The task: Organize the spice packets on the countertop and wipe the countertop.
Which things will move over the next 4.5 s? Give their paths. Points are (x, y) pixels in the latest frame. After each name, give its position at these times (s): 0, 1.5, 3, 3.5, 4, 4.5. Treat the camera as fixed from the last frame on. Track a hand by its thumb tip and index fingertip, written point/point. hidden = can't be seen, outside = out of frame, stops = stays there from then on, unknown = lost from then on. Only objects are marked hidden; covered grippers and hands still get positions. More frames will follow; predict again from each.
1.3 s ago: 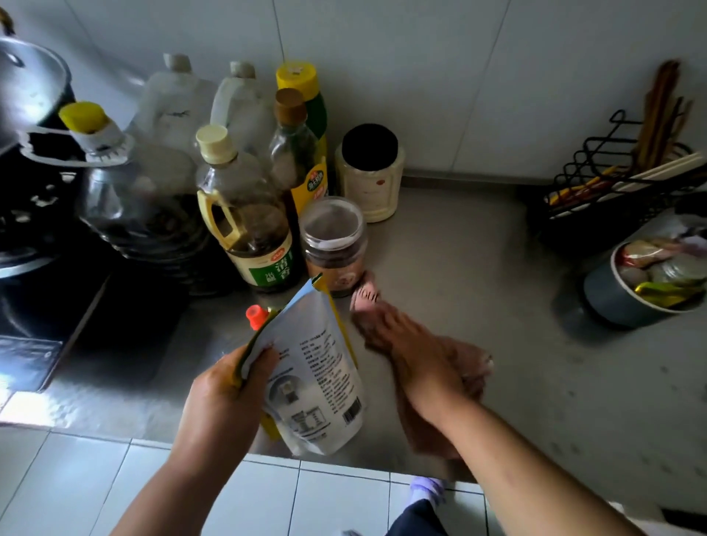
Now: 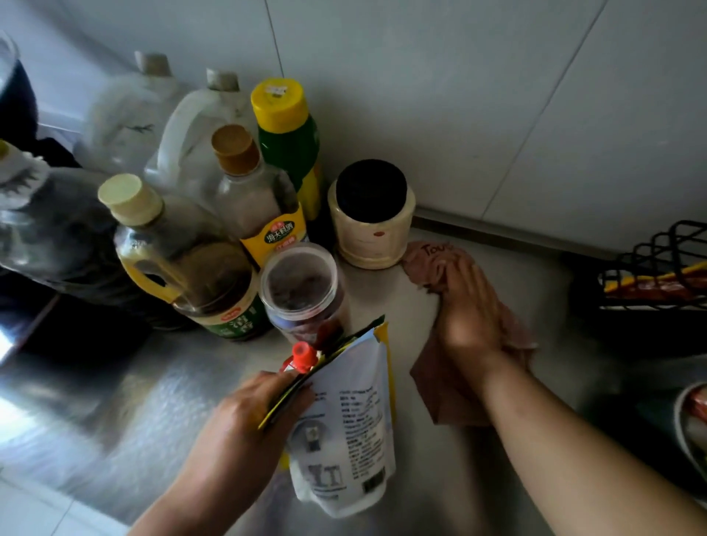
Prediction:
pink rag: (464, 337) outside (393, 502) (349, 447) (389, 433) (425, 482)
bunch of spice packets: (340, 420) (221, 477) (274, 389) (203, 433) (201, 438) (263, 396)
clear jar with translucent lid: (304, 294) (314, 288) (480, 272) stops
left hand: (313, 401)/(330, 383) (170, 445)/(165, 486) (239, 363)/(247, 344) (148, 418)/(163, 405) (145, 418)/(162, 414) (217, 370)/(233, 357)
right hand: (454, 303)/(452, 262) (268, 334)/(352, 269) (375, 410)/(359, 395) (305, 361)/(284, 321) (371, 326)/(365, 290) (445, 394)/(426, 393)

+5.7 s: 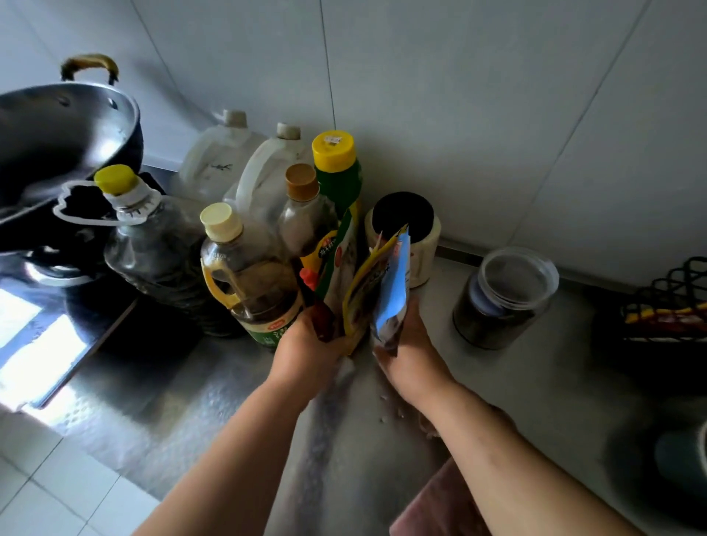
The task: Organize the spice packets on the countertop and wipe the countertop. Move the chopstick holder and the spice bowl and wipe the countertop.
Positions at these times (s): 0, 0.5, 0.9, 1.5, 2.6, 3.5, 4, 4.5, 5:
pink rag: (447, 492) (447, 492) (447, 492) (447, 492) (447, 492) (447, 492) (463, 501) (438, 492) (181, 456)
clear jar with translucent lid: (505, 297) (505, 297) (447, 305) (442, 309) stops
black wire chopstick holder: (665, 315) (665, 315) (665, 315) (665, 315) (573, 279) (501, 255) (501, 262) stops
left hand: (357, 334)/(339, 314) (355, 349)/(338, 350) (346, 357)/(328, 359) (352, 380)/(355, 394) (404, 371)/(408, 382) (383, 379)/(387, 389) (349, 393)/(354, 398) (248, 470)/(252, 472) outside
right hand: (370, 344)/(390, 292) (467, 329)/(531, 317) (415, 340)/(466, 303) (497, 353)/(523, 335) (515, 274)/(512, 247) (517, 319)/(525, 287) (454, 400)/(462, 388) (462, 449)/(480, 426) (203, 416)/(219, 383)

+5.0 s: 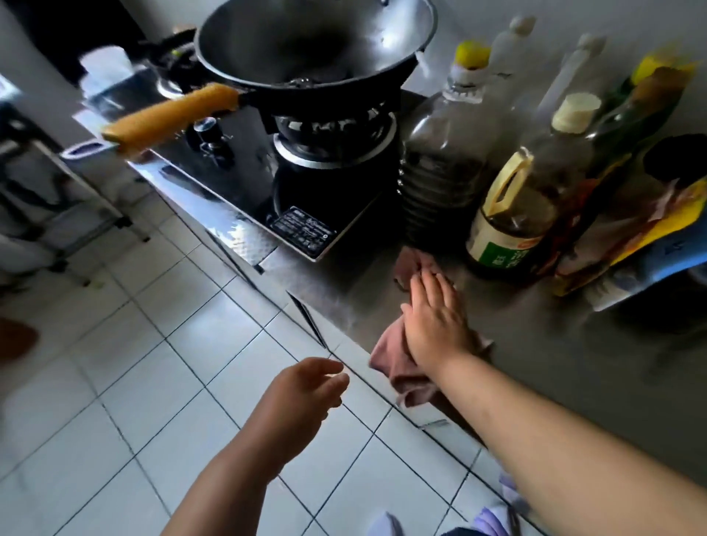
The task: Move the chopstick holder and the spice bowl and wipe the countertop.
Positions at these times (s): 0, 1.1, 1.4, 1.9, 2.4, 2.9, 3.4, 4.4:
pink rag: (411, 337) (543, 469) outside outside outside outside outside outside
round metal spice bowl: outside outside outside outside outside outside outside (673, 331)
left hand: (346, 377)/(349, 370) (579, 458)/(597, 473) outside outside outside outside outside (661, 352)/(677, 371)
right hand: (404, 315)/(417, 291) (568, 525)/(557, 450) outside outside outside outside outside outside

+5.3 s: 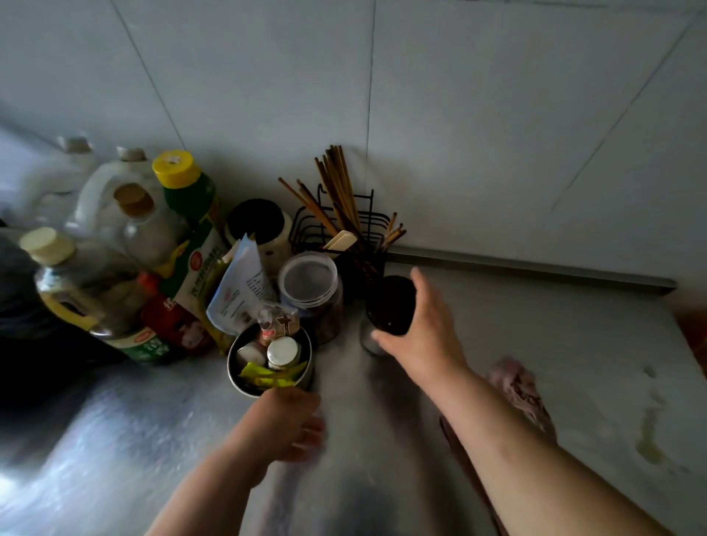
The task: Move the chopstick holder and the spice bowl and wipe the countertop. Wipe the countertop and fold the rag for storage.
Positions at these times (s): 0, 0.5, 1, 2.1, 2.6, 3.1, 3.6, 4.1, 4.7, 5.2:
pink rag: (514, 409) (514, 409) (514, 409) (514, 409) (487, 437) (486, 450) (466, 408) (420, 316) (440, 271) (483, 293)
round metal spice bowl: (271, 358) (271, 358) (270, 360) (198, 367) stops
black-lidded jar with pink label: (389, 314) (370, 303) stops
left hand: (318, 399)/(323, 412) (261, 405)/(268, 421) (237, 382)/(250, 396) (161, 393)/(178, 410) (291, 432)/(298, 443) (437, 420)/(426, 404) (422, 349)/(417, 337) (419, 354)/(430, 354) (445, 335)/(447, 337) (482, 325)/(490, 324)
right hand: (373, 329)/(416, 266) (371, 338)/(422, 306) (339, 381)/(346, 359) (326, 400)/(324, 383) (484, 382)/(488, 380) (508, 386)/(507, 397) (481, 360)/(491, 340) (408, 302)/(395, 281) (422, 271)/(421, 244) (484, 294)/(476, 269)

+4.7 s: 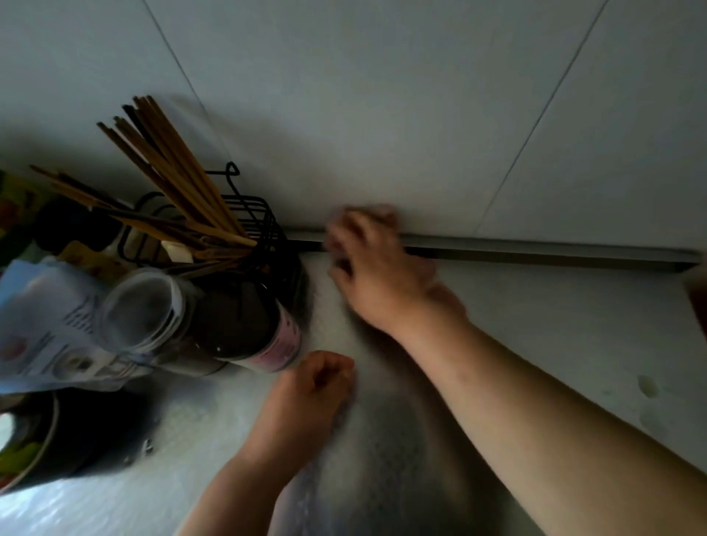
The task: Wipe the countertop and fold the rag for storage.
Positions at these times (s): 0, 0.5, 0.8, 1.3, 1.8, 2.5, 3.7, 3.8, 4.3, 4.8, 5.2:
pink rag: (381, 254) (455, 274) (538, 284) (662, 309) (700, 399) (472, 483) outside outside outside outside outside
left hand: (352, 367)/(357, 369) (405, 349)/(415, 348) (459, 355)/(469, 356) (518, 375)/(534, 376) (534, 404)/(550, 407) outside outside outside outside outside outside
right hand: (336, 269)/(336, 229) (430, 287)/(422, 253) (515, 295)/(516, 263) (640, 303)/(669, 279) (700, 381)/outside (413, 484)/(438, 436) outside outside outside outside outside

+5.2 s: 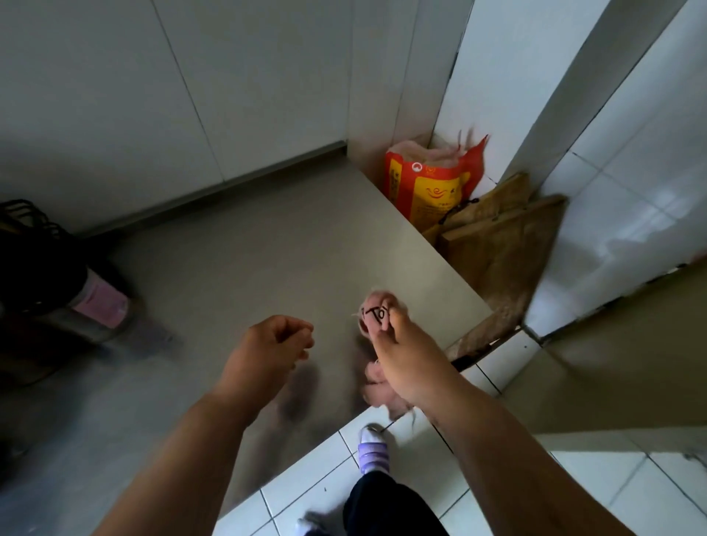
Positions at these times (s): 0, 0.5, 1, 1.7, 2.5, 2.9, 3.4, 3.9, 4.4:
pink rag: (383, 348) (402, 297) (378, 211) (339, 216) (354, 241) (297, 283) (411, 256) (277, 340) (172, 484)
left hand: (307, 331)/(315, 330) (282, 326)/(290, 324) (265, 288)/(272, 286) (212, 311)/(219, 304) (235, 312)/(243, 306) (255, 312)/(265, 306) (239, 350)/(248, 344) outside/(115, 526) outside
right hand: (375, 330)/(374, 317) (378, 311)/(382, 286) (354, 218)/(358, 196) (318, 232)/(319, 212) (337, 263)/(331, 245) (273, 314)/(264, 292) (383, 268)/(392, 250) (233, 374)/(249, 337) outside/(121, 531)

